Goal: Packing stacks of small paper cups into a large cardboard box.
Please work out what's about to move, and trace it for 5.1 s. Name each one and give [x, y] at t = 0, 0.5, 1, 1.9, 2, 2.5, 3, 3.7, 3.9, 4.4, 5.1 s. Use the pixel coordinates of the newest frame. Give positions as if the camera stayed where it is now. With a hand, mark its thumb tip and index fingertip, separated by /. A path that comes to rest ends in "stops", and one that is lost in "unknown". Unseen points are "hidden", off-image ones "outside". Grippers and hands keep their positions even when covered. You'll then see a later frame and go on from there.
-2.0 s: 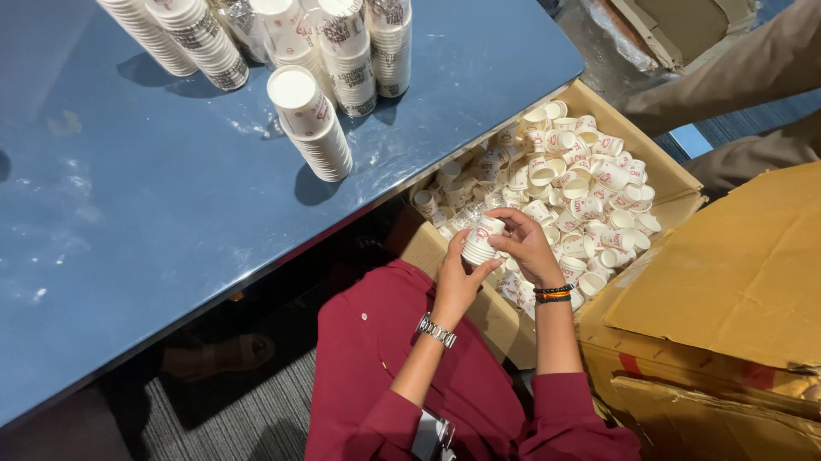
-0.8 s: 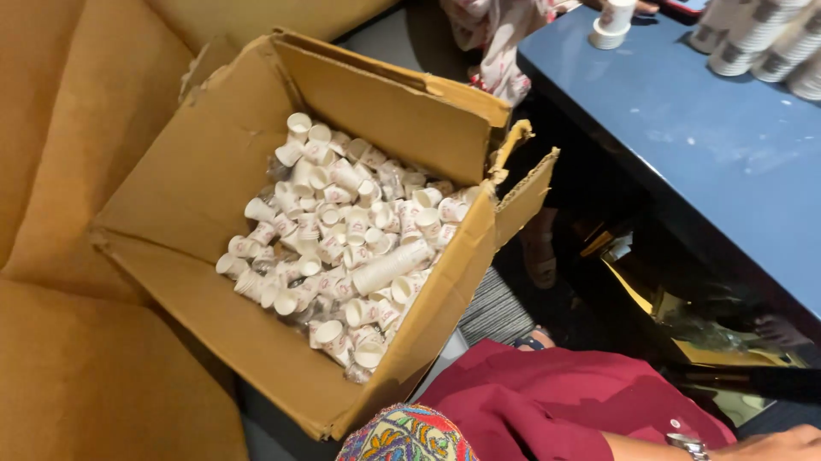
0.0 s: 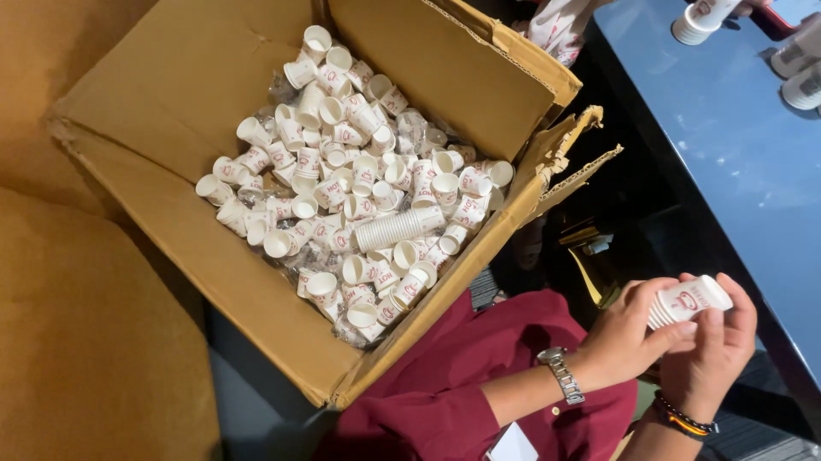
stack of nested white paper cups: [686, 302] [631, 242] [412, 137] [365, 130] [366, 130] [354, 131] [277, 123] [272, 124] [279, 125] [324, 118] [316, 118]
small white paper cup: hidden hidden hidden hidden hidden hidden hidden hidden hidden [350, 66] [321, 104]
left hand: [688, 330]/[667, 287] [640, 285]/[601, 213] [411, 178]/[395, 108] [366, 161]/[344, 116] [366, 161]/[346, 119] [362, 168]/[333, 96] [291, 141]/[249, 104] [282, 144]/[252, 110] [290, 143]/[257, 113] [334, 133]/[307, 92] [326, 124]/[306, 95]
right hand: [713, 310]/[721, 289] [662, 248]/[653, 218] [430, 149]/[450, 95] [368, 146]/[362, 95] [366, 147]/[360, 92] [350, 148]/[347, 82] [372, 159]/[359, 150] [366, 168]/[353, 168] [355, 157]/[349, 158] [356, 41]/[338, 52] [359, 107]/[358, 101]

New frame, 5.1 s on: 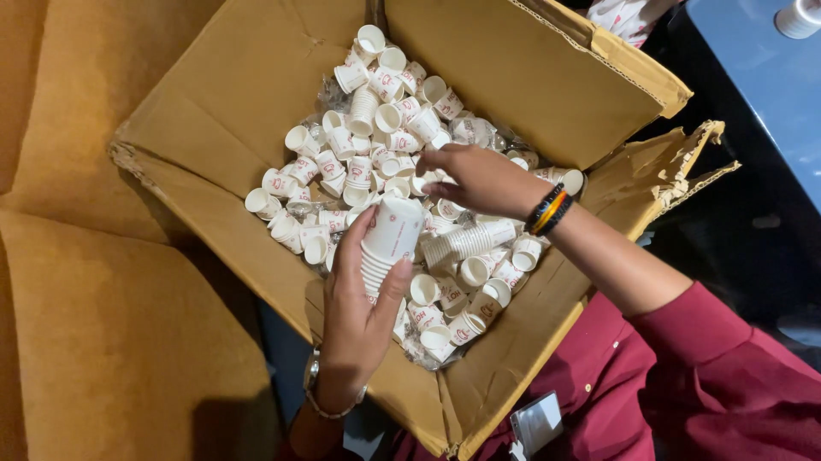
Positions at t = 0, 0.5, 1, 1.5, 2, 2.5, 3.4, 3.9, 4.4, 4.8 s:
stack of nested white paper cups: [389, 246] [405, 261] [400, 252] [417, 262] [392, 246] [397, 249] [399, 267] [387, 249] [400, 247] [427, 260]
small white paper cup: [395, 228] [414, 247] [407, 237] hidden hidden hidden hidden hidden hidden hidden
small white paper cup: hidden hidden hidden [429, 244] [396, 228] [403, 230] [402, 255] hidden hidden hidden
small white paper cup: hidden hidden hidden hidden hidden [437, 211] [407, 210] [384, 230] [399, 231] [433, 243]
left hand: [405, 260]/[373, 211] [417, 285]/[385, 228] [415, 271]/[381, 218] [432, 272]/[378, 212] [404, 259]/[363, 212] [412, 266]/[373, 218] [421, 269]/[355, 211] [412, 267]/[353, 204] [421, 268]/[358, 207] [443, 276]/[399, 211]
right hand: [423, 191]/[418, 177] [462, 217]/[455, 221] [446, 197]/[448, 167] [439, 265]/[402, 236] [454, 311]/[451, 313] [436, 228]/[416, 184] [435, 233]/[403, 189] [427, 206]/[402, 181] [459, 331]/[436, 320] [444, 197]/[445, 183]

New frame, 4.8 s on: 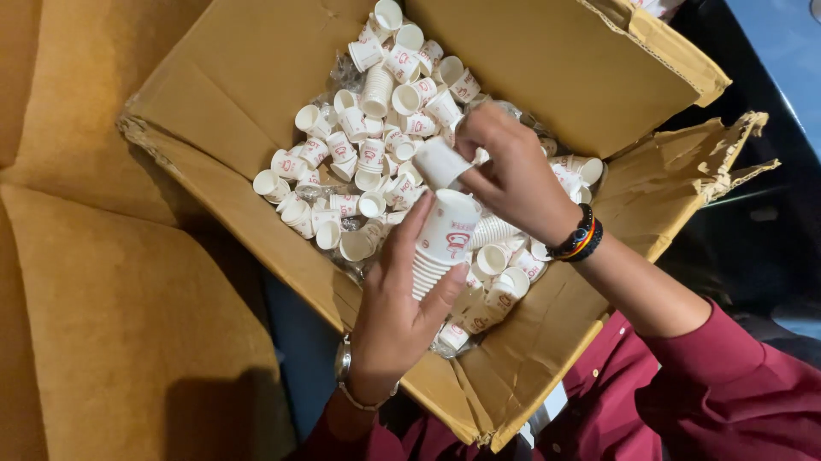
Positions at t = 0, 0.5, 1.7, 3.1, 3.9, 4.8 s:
stack of nested white paper cups: [443, 243] [409, 231] [413, 235] [405, 219] [369, 192] [385, 197]
small white paper cup: [441, 164] [412, 210] [414, 213] hidden hidden hidden
small white paper cup: hidden hidden hidden [423, 200] [373, 171] [393, 176]
left hand: [459, 262]/[414, 189] [431, 248]/[369, 187] [433, 258]/[382, 191] [421, 240]/[382, 165] [385, 214]/[348, 156] [403, 213]/[369, 159]
right hand: [460, 176]/[462, 161] [470, 218]/[409, 169] [449, 240]/[431, 217] [454, 190]/[428, 158] [441, 317]/[419, 315] [442, 158]/[453, 110]

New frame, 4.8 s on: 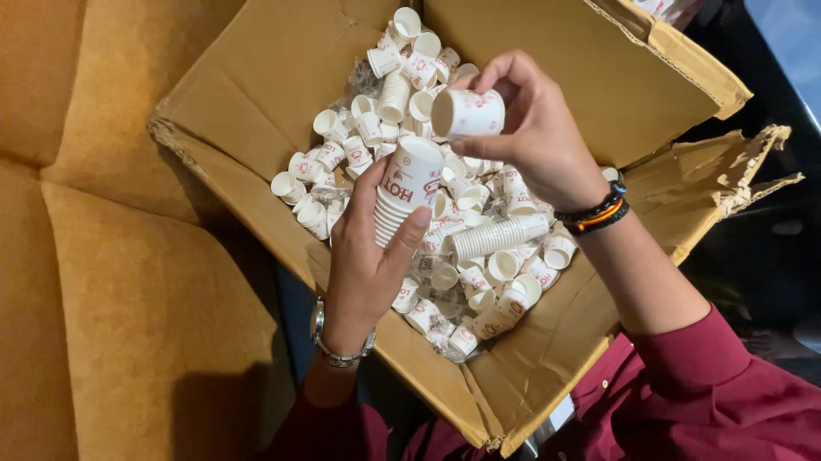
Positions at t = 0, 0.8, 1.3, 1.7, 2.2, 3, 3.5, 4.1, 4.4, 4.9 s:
stack of nested white paper cups: [405, 192] [395, 182] [403, 179] [417, 182] [431, 199] [419, 181] [414, 171] [430, 173] [444, 188] [436, 184]
small white paper cup: [468, 114] [399, 154] [407, 157] [422, 157] [443, 179] hidden hidden hidden hidden hidden
small white paper cup: hidden hidden hidden hidden [464, 118] [435, 152] [419, 136] [440, 145] [458, 164] hidden
small white paper cup: hidden hidden hidden hidden hidden hidden hidden hidden [483, 120] [444, 153]
left hand: [424, 208]/[387, 155] [409, 196]/[371, 139] [421, 203]/[374, 139] [433, 203]/[387, 138] [444, 218]/[410, 151] [434, 202]/[376, 131] [424, 198]/[373, 129] [440, 202]/[393, 135] [454, 207]/[421, 146] [446, 207]/[408, 138]
right hand: [459, 153]/[471, 104] [430, 202]/[436, 198] [458, 278]/[447, 272] [432, 196]/[425, 186] [462, 135]/[447, 59] [437, 162]/[448, 118] [387, 231]/[374, 212] [447, 166]/[428, 129] [491, 153]/[471, 98] [487, 131]/[454, 106]

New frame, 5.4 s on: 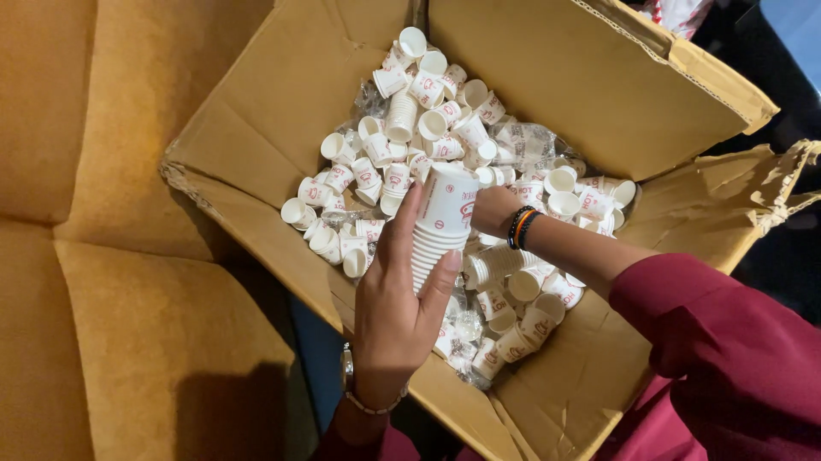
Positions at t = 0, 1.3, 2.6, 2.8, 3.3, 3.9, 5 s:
stack of nested white paper cups: [440, 228] [430, 215] [401, 210] [404, 214] [406, 214] [425, 220] [406, 211]
small white paper cup: hidden hidden hidden hidden hidden [457, 98] [402, 160]
left hand: [451, 253]/[408, 185] [440, 248]/[390, 181] [418, 248]/[361, 178] [412, 250]/[350, 183] [416, 251]/[362, 185] [432, 246]/[384, 180] [426, 250]/[359, 178]
right hand: [475, 214]/[481, 216] [444, 224]/[440, 217] [423, 204]/[388, 178] [404, 266]/[382, 243] [404, 265]/[389, 246] [447, 129]/[456, 50] [458, 222]/[459, 216]

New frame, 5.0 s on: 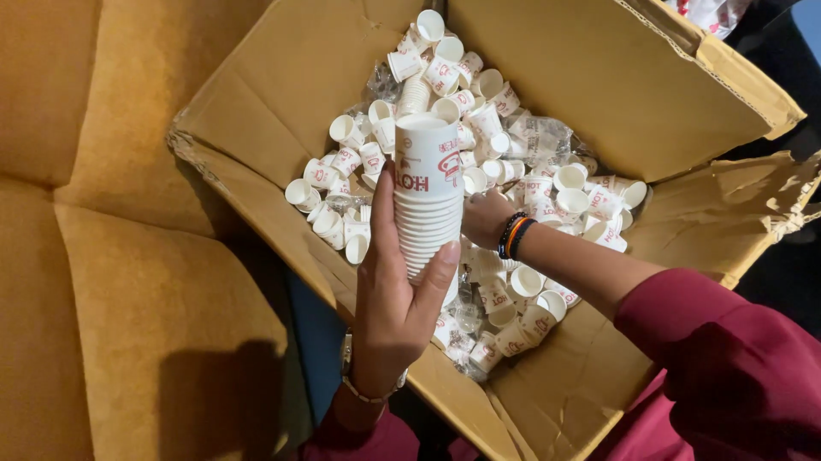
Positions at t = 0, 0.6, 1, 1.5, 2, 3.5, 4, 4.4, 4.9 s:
stack of nested white paper cups: [428, 205] [429, 206] [415, 190] [434, 214] [457, 215] [379, 184] [454, 223] [440, 198] [507, 148]
small white paper cup: [427, 154] [428, 156] [416, 158] [432, 188] [473, 180] hidden hidden hidden hidden
small white paper cup: hidden hidden [457, 166] [484, 128] [522, 74] [363, 159] hidden hidden hidden
crumpled clear plastic wrapper: hidden hidden hidden hidden hidden hidden [435, 156] [362, 155] [312, 147]
left hand: [446, 244]/[383, 169] [452, 241]/[386, 171] [441, 234]/[386, 179] [458, 267]/[411, 177] [464, 254]/[417, 192] [414, 213]/[338, 164] [458, 261]/[444, 203] [455, 256]/[420, 193] [407, 221]/[367, 180]
right hand: [465, 223]/[466, 218] [456, 203]/[449, 192] [457, 200]/[444, 153] [472, 218]/[463, 156] [557, 93]/[549, 30] [450, 284]/[442, 282] [475, 180]/[464, 149] [486, 193]/[462, 133] [498, 184]/[473, 138]

